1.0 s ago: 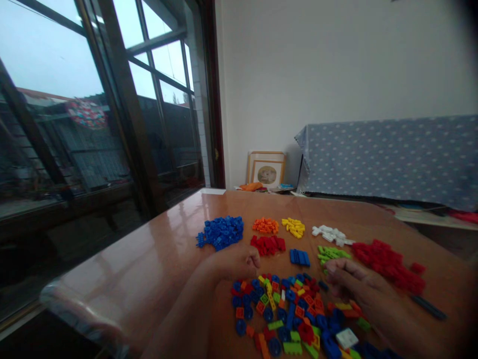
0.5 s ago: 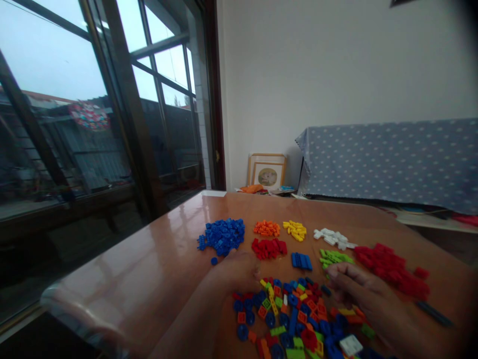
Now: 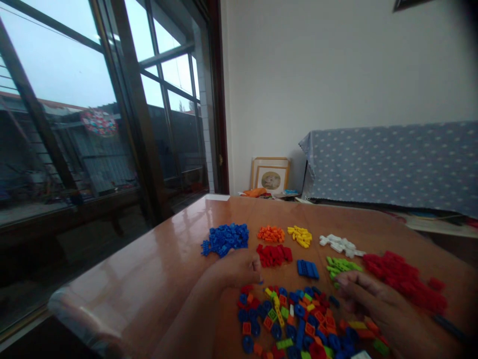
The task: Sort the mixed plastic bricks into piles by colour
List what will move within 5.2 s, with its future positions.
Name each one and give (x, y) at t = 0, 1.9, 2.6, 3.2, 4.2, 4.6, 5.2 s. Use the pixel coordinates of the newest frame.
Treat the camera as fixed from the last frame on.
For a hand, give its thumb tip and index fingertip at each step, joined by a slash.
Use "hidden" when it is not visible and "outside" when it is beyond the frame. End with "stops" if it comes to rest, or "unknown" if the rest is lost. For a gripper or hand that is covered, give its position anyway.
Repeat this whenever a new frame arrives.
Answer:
small blue brick: hidden hidden hidden (337, 330) (311, 296) (241, 228) hidden
left hand: (259, 279)/(255, 278) (266, 306)/(270, 299) (272, 279)/(275, 280) (277, 280)/(280, 283) (318, 313)/(322, 295) (244, 231)/(243, 232) unknown

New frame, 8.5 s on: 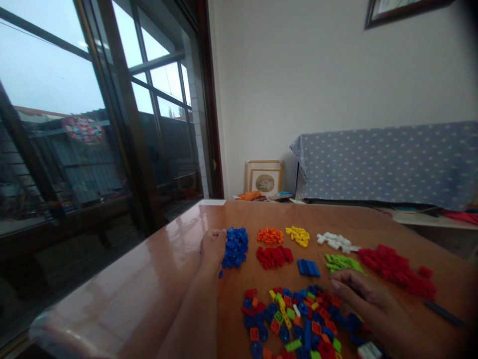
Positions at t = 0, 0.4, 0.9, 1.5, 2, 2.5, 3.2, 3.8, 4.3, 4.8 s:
small blue brick: hidden hidden hidden hidden (335, 310) (321, 293) (230, 234) hidden hidden hidden
left hand: (227, 231)/(227, 236) (223, 235)/(224, 235) (229, 233)/(229, 233) (276, 249)/(276, 254) (298, 272)/(298, 277) (325, 307)/(323, 298) (233, 234)/(233, 234) (242, 232)/(240, 233) (281, 253)/(281, 258) (322, 302)/(319, 285)
right hand: (335, 285)/(332, 288) (337, 282)/(334, 288) (345, 285)/(346, 294) (357, 327)/(346, 315) (349, 314)/(345, 314) (325, 293)/(333, 304) (339, 280)/(337, 291) (355, 288)/(358, 297) (359, 323)/(360, 322) (334, 297)/(345, 305)

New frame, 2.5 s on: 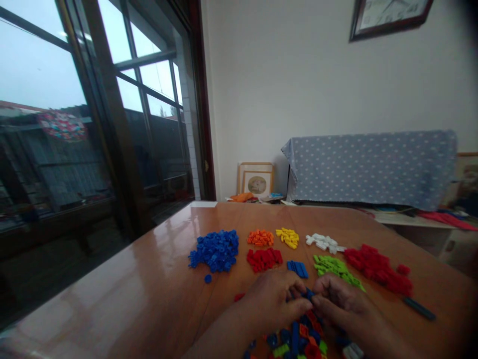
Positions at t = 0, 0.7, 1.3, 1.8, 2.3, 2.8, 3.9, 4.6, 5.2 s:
small blue brick: (308, 296) (220, 238) hidden hidden hidden hidden hidden hidden hidden
small blue brick: hidden hidden hidden hidden (318, 300) (305, 291) hidden hidden hidden
small blue brick: hidden hidden hidden hidden hidden hidden hidden (322, 313) (307, 293)
left hand: (312, 310)/(310, 301) (223, 238)/(223, 238) (232, 236)/(230, 236) (270, 256)/(270, 262) (310, 306)/(307, 289) (301, 293)/(302, 288) (228, 235)/(227, 236) (279, 267)/(278, 274) (311, 304)/(317, 292)
right hand: (313, 296)/(320, 307) (326, 283)/(324, 293) (340, 290)/(344, 298) (345, 325)/(346, 323) (321, 300)/(331, 307) (315, 294)/(313, 295) (325, 285)/(325, 292) (328, 323)/(321, 313) (314, 298)/(314, 310)

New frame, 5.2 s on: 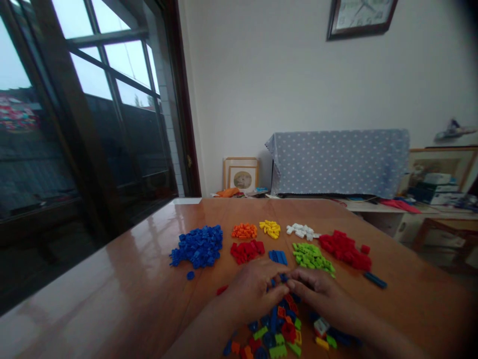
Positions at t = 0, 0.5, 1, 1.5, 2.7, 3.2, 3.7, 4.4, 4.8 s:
small blue brick: (284, 279) (283, 279) (197, 233) hidden hidden hidden hidden hidden hidden
small blue brick: hidden hidden hidden hidden (285, 281) (206, 233) hidden hidden hidden
left hand: (287, 289)/(293, 277) (280, 283)/(285, 282) (199, 234)/(201, 234) (197, 239)/(197, 235) (290, 297)/(294, 283) (209, 235)/(209, 231) (202, 233)/(200, 230) (268, 290)/(270, 285) (265, 286)/(268, 281)
right hand: (290, 282)/(290, 294) (289, 283)/(292, 300) (296, 273)/(295, 286) (300, 272)/(303, 285) (289, 282)/(294, 298) (301, 267)/(297, 277) (301, 266)/(298, 274) (297, 274)/(289, 271) (297, 274)/(292, 276)

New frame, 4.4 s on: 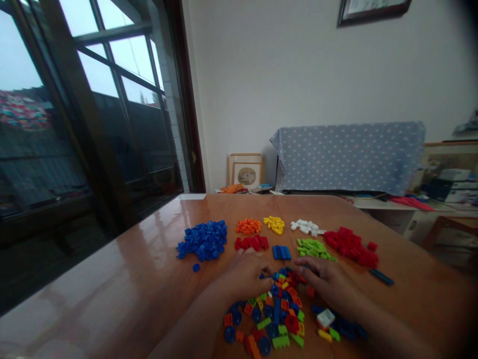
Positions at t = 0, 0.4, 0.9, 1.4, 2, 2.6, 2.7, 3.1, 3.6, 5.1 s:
small blue brick: (272, 276) (268, 270) (201, 229) hidden hidden hidden hidden hidden hidden hidden
small blue brick: hidden hidden hidden hidden (282, 272) (284, 275) (283, 273) (257, 243) (207, 229) hidden
left hand: (271, 282)/(274, 278) (268, 279)/(271, 274) (203, 233)/(204, 231) (239, 240)/(242, 239) (273, 277)/(277, 273) (276, 281)/(282, 275) (280, 282)/(283, 273) (255, 248)/(256, 246) (208, 231)/(206, 229) (257, 261)/(262, 254)
right hand: (301, 268)/(293, 266) (301, 268)/(295, 270) (301, 267)/(297, 271) (299, 270)/(290, 262) (293, 274)/(288, 270) (291, 277)/(287, 276) (290, 274)/(288, 276) (292, 266)/(288, 264) (297, 266)/(294, 270) (302, 300)/(297, 301)

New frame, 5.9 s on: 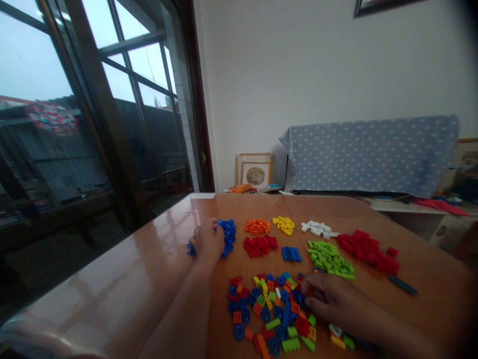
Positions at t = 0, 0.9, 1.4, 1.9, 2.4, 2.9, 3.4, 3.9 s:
small blue brick: (302, 296) (295, 277) (211, 227) hidden hidden hidden hidden hidden
small blue brick: hidden hidden hidden hidden (296, 290) (290, 276) (212, 227) hidden
left hand: (219, 227)/(219, 221) (290, 277)/(293, 274) (214, 228)/(214, 227) (241, 232)/(242, 229) (286, 283)/(292, 278) (288, 278)/(293, 276) (215, 228)/(214, 224) (259, 254)/(264, 253)
right hand: (314, 303)/(312, 305) (301, 282)/(301, 287) (306, 273)/(304, 278) (306, 291)/(301, 292) (303, 296)/(303, 297) (298, 275)/(298, 282) (304, 271)/(300, 273) (301, 286)/(297, 289)

